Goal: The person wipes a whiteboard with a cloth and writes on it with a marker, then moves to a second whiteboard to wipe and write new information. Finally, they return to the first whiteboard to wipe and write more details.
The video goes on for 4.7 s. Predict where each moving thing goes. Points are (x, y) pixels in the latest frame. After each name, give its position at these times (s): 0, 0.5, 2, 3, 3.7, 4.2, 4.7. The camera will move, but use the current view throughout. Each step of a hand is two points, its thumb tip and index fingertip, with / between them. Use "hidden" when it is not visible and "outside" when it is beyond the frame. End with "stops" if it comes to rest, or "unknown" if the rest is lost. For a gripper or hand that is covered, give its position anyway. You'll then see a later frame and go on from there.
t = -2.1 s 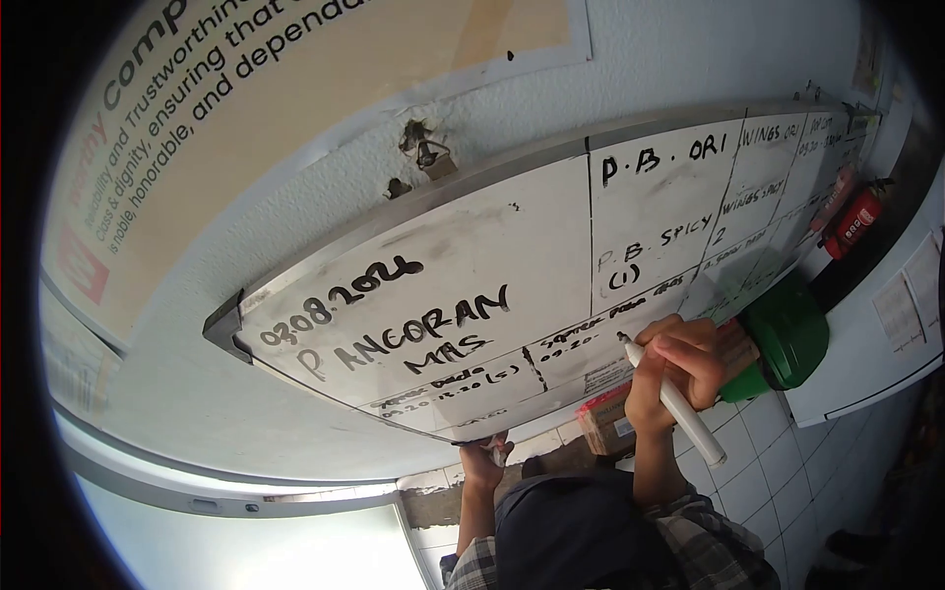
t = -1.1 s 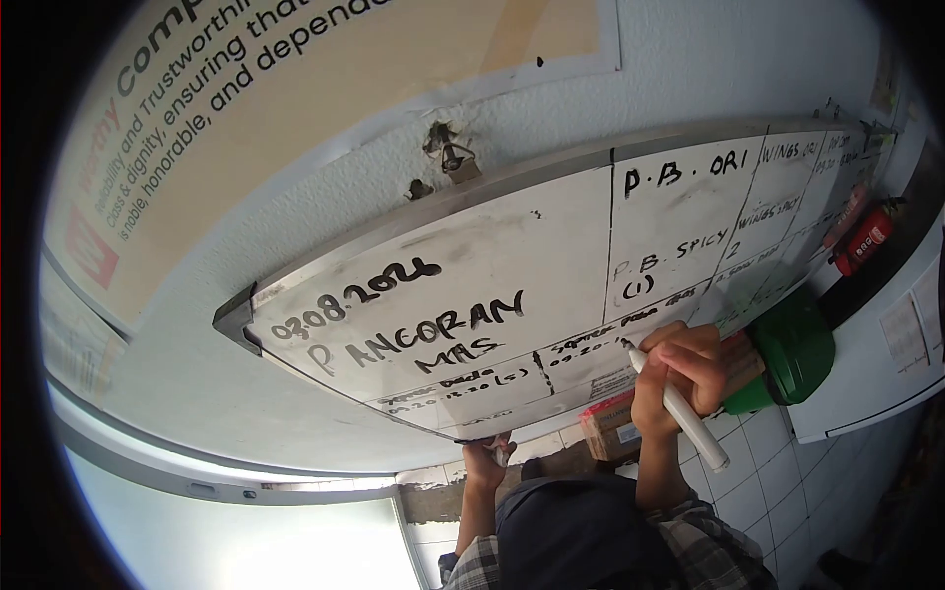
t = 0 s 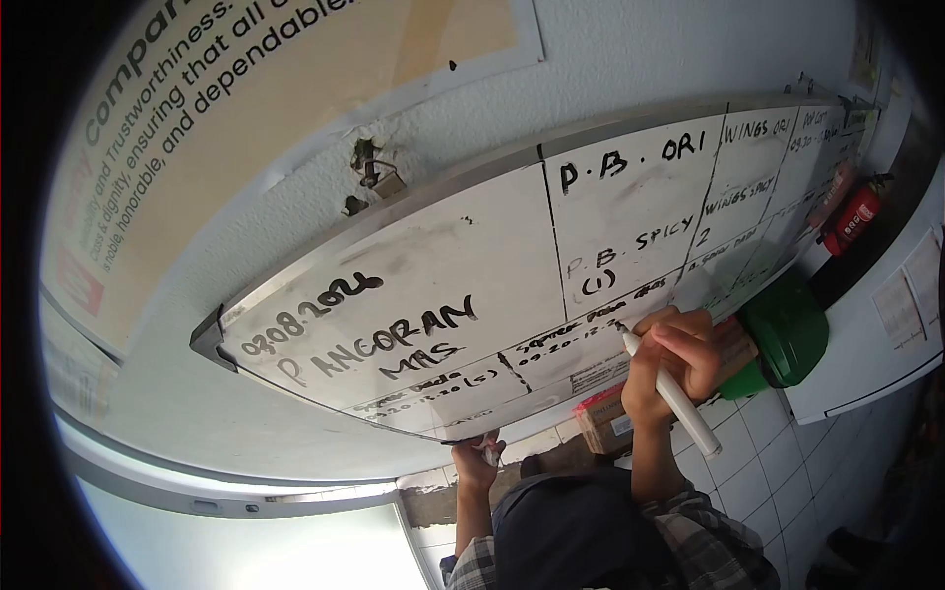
white marker pen: (670, 391) (686, 386) (739, 353) (731, 345) (712, 375) (755, 345) (742, 334)
right hand: (640, 326)/(659, 322) (662, 316)/(682, 316) (717, 290)/(735, 287) (692, 289)/(722, 280) (678, 330)/(692, 322) (717, 294)/(745, 284) (702, 285)/(729, 275)

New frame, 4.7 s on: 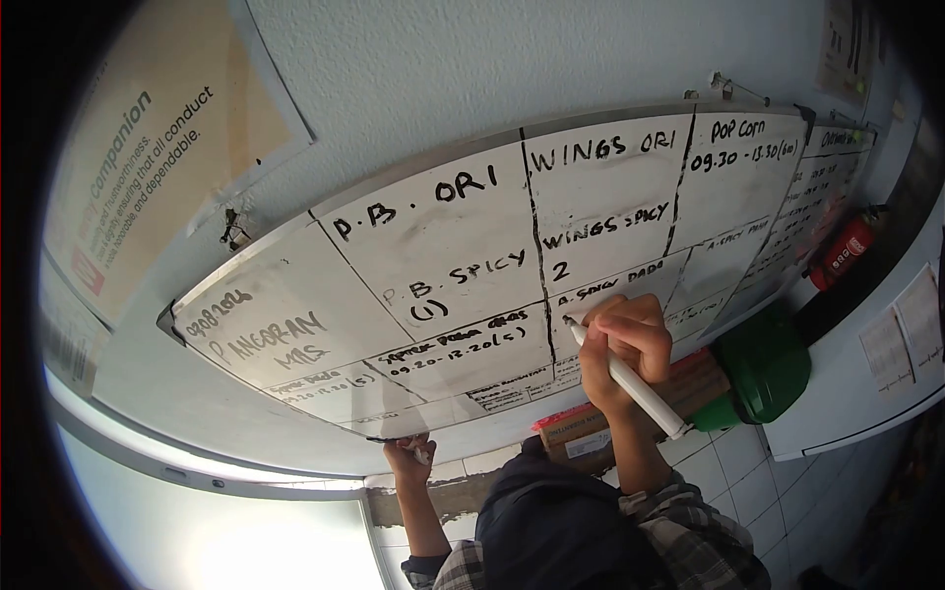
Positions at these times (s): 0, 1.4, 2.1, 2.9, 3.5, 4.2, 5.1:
white marker pen: (626, 378) (650, 369) (660, 368) (744, 369) (711, 362) (698, 352) (707, 353)
small white marker cap: (421, 456) (423, 455) (424, 455) (436, 455) (526, 433) stops
left hand: (395, 419)/(400, 435) (395, 419)/(401, 431) (398, 420)/(399, 438) (410, 417)/(420, 421) (491, 395)/(509, 394) (486, 396)/(508, 381) (487, 393)/(508, 379)
right hand: (591, 320)/(607, 312) (616, 310)/(635, 303) (635, 309)/(654, 302) (750, 314)/(770, 309) (678, 311)/(706, 299) (661, 309)/(686, 296) (663, 308)/(690, 292)

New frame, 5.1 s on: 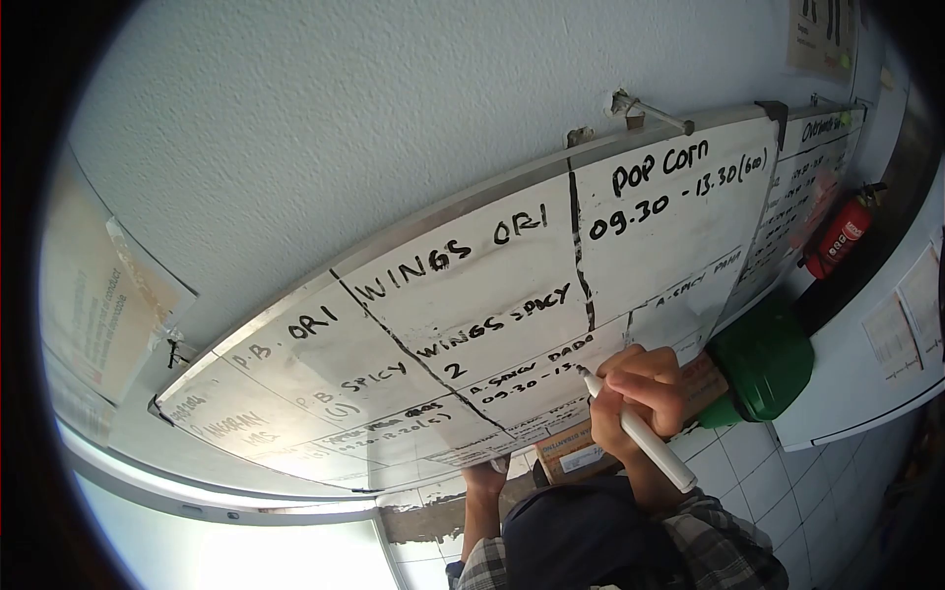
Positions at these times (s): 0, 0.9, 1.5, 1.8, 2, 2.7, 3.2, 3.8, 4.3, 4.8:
white marker pen: (636, 429) (654, 419) (673, 412) (670, 407) (672, 403) (700, 391) (693, 386) (702, 382) (708, 382) (713, 379)
right hand: (594, 373)/(612, 368) (614, 362)/(634, 354) (628, 354)/(649, 344) (630, 348)/(649, 340) (634, 346)/(656, 338) (666, 334)/(690, 324) (659, 331)/(685, 324) (666, 325)/(691, 317) (674, 324)/(699, 315) (680, 320)/(702, 311)

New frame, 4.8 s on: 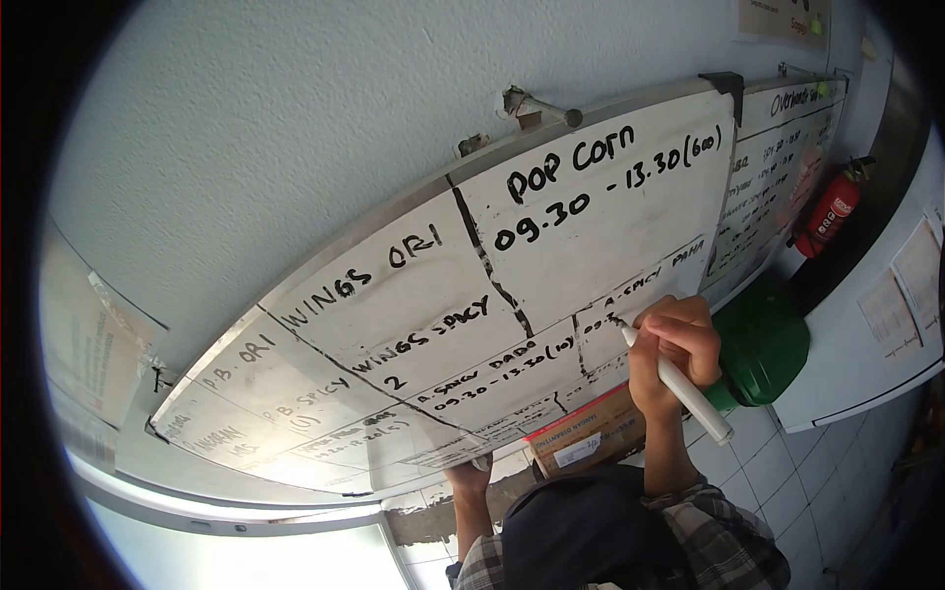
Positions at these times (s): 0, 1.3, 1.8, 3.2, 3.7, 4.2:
white marker pen: (675, 382) (705, 355) (715, 354) (736, 328) (742, 325) (776, 355)
right hand: (638, 320)/(656, 311) (671, 296)/(693, 286) (679, 294)/(699, 285) (711, 267)/(730, 265) (715, 269)/(733, 263) (768, 296)/(777, 290)

